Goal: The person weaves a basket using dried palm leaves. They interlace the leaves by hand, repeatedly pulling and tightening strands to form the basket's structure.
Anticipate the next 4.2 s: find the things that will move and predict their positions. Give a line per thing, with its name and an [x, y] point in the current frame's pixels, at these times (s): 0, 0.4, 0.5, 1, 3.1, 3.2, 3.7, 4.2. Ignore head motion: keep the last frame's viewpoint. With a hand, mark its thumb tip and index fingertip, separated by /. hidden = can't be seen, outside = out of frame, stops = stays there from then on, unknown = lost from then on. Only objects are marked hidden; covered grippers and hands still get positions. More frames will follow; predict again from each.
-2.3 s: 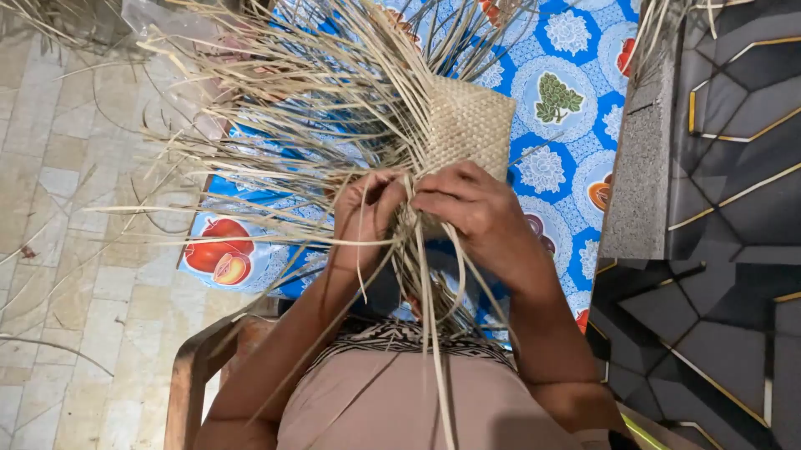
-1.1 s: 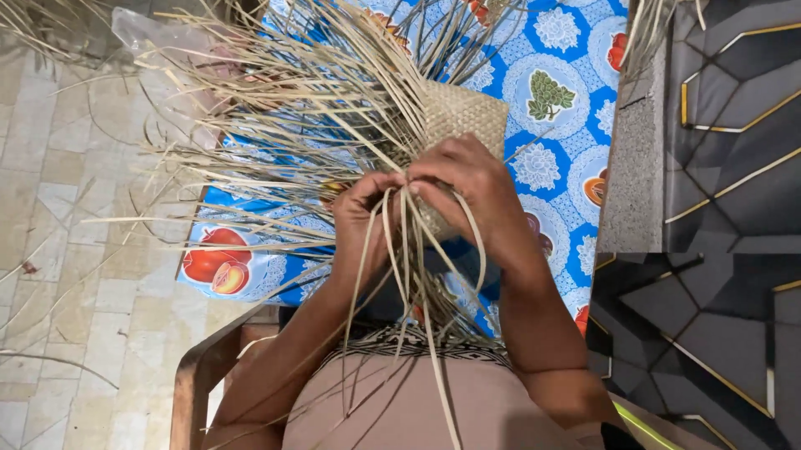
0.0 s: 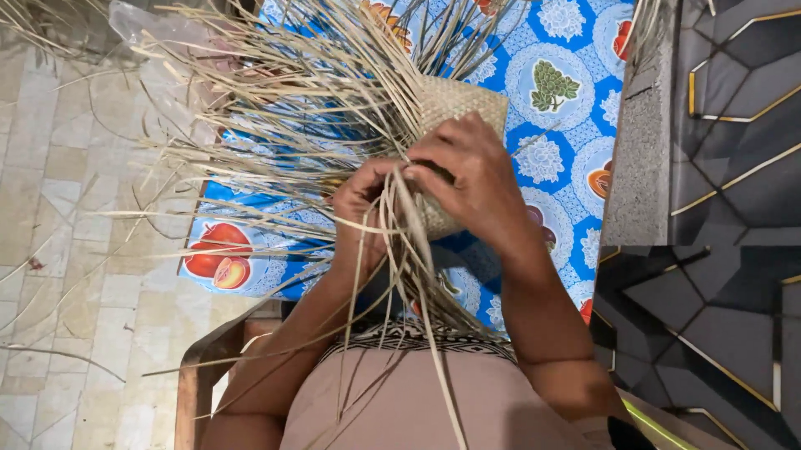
partly woven palm leaf basket: [441, 125] [440, 129] [442, 129] [444, 136] [467, 159] [488, 163] [571, 164] [531, 129]
left hand: [415, 186]/[407, 174] [402, 184]/[398, 174] [405, 179]/[399, 170] [377, 132]/[371, 134] [403, 251]/[421, 189] [394, 225]/[424, 187] [413, 197]/[474, 175] [477, 206]/[463, 187]
right hand: [409, 168]/[407, 159] [396, 245]/[402, 174] [384, 253]/[391, 175] [429, 254]/[419, 210] [435, 87]/[414, 48] [472, 98]/[454, 62] [618, 146]/[605, 102] unknown

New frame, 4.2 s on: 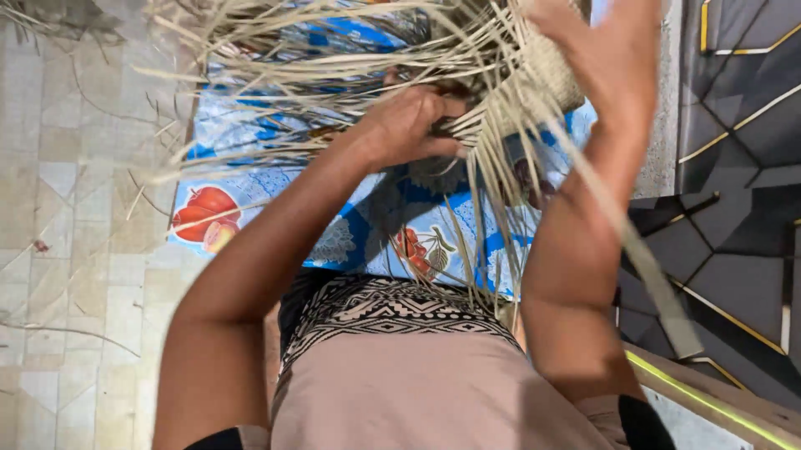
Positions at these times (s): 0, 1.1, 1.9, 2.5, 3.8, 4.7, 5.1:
partly woven palm leaf basket: [519, 65] [522, 17] [498, 32] [436, 34] [447, 56] [490, 65] [493, 62]
left hand: [465, 155]/[450, 136] [485, 12]/[485, 28] [466, 89]/[488, 53] [349, 15]/[346, 2] [400, 84]/[395, 98] [458, 104]/[435, 130] [462, 124]/[456, 108]

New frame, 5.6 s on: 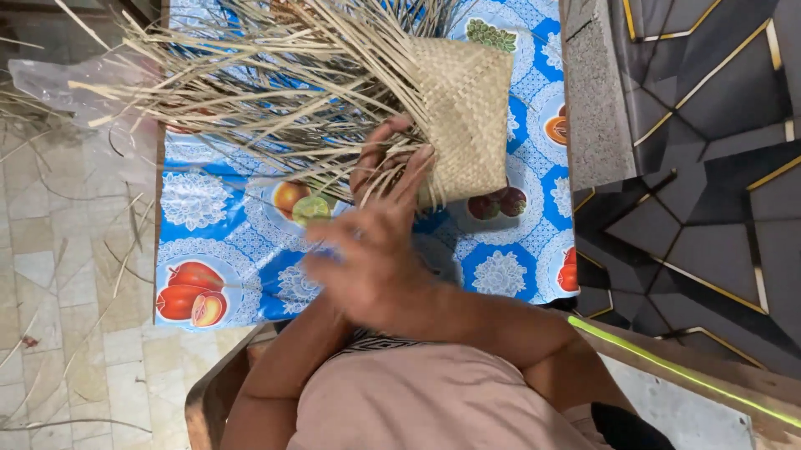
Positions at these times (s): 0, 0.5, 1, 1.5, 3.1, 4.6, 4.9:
left hand: [429, 154]/[402, 119] [377, 112]/[414, 110] [408, 170]/[425, 167] [398, 163]/[414, 170] [378, 183]/[373, 192] [412, 169]/[414, 160] [408, 276]/[420, 246]
right hand: [311, 272]/[308, 269] [462, 208]/[465, 189] [445, 204]/[447, 188] [424, 192]/[426, 181] [377, 207]/[372, 215] [472, 143]/[524, 87] [483, 157]/[522, 107]

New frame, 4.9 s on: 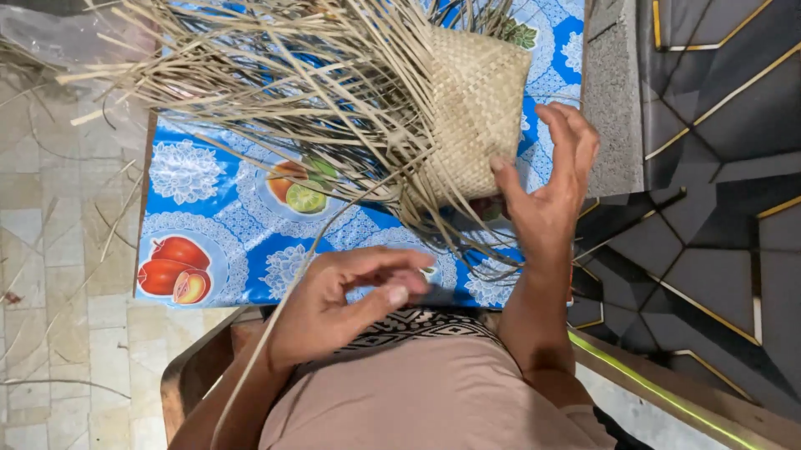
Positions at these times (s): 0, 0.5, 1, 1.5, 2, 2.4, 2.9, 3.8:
partly woven palm leaf basket: [457, 106] [456, 106] [449, 106] [442, 105] [442, 104] [446, 103] [442, 97] [448, 102]
left hand: [400, 275]/[416, 245] [390, 175]/[391, 176] [400, 179]/[410, 182] [381, 183]/[397, 175] [393, 176]/[399, 167] [396, 174]/[401, 168] [392, 166]/[392, 163] [397, 157]/[402, 162]
right hand: [491, 156]/[537, 108] [466, 202]/[485, 137] [403, 191]/[396, 179] [391, 172]/[394, 165] [391, 185]/[384, 173] [389, 176]/[384, 169] [393, 177]/[394, 165] [411, 200]/[409, 179]

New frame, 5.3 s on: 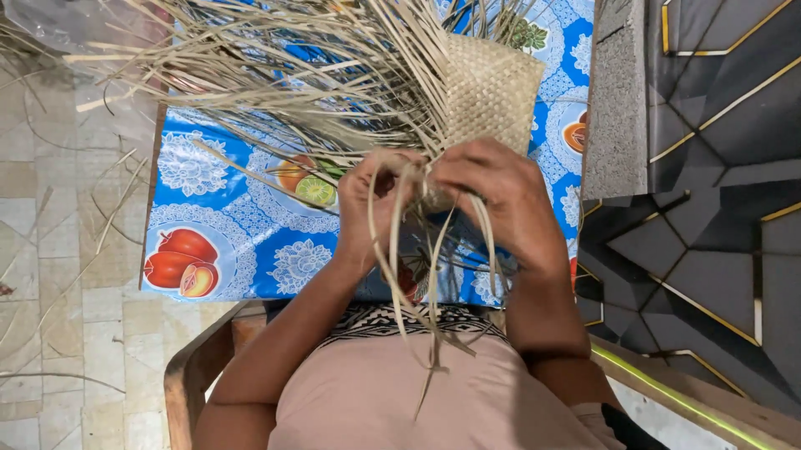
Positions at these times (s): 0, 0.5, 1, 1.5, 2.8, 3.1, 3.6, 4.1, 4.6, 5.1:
left hand: [418, 166]/[420, 169] [429, 179]/[428, 194] [425, 159]/[429, 158] [425, 164]/[429, 178] [431, 161]/[427, 156] [423, 156]/[427, 149] [438, 136]/[436, 144] [377, 71]/[378, 66] [278, 60]/[283, 66] [445, 148]/[443, 169]
right hand: [435, 180]/[424, 173] [413, 143]/[399, 143] [435, 160]/[424, 154] [416, 153]/[406, 139] [428, 144]/[441, 135] [437, 158]/[435, 156] [399, 231]/[405, 144] [478, 236]/[478, 227] [585, 162]/[666, 141] [478, 138]/[463, 134]

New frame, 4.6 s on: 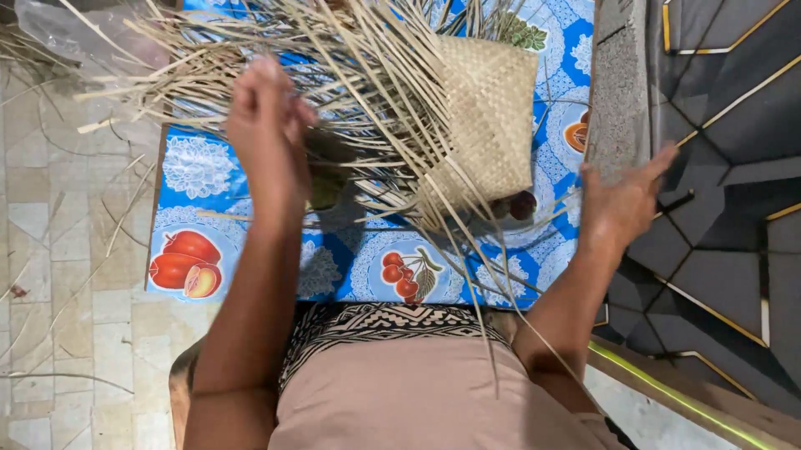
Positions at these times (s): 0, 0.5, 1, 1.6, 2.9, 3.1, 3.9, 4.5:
partly woven palm leaf basket: [466, 115] [465, 105] [458, 97] [455, 94] [456, 101] [456, 101] [448, 107] [449, 120]
left hand: [279, 69]/[284, 75] [444, 153]/[443, 174] [448, 151]/[434, 139] [440, 151]/[428, 141] [439, 142]/[440, 142] [434, 145]/[434, 143] [420, 144]/[424, 128] [380, 208]/[388, 184]
right hand: [587, 165]/[669, 144] [476, 143]/[461, 139] [444, 144]/[432, 140] [437, 141]/[426, 141] [437, 123]/[429, 116] [425, 124]/[423, 119] [441, 98]/[447, 78] [493, 214]/[527, 127]

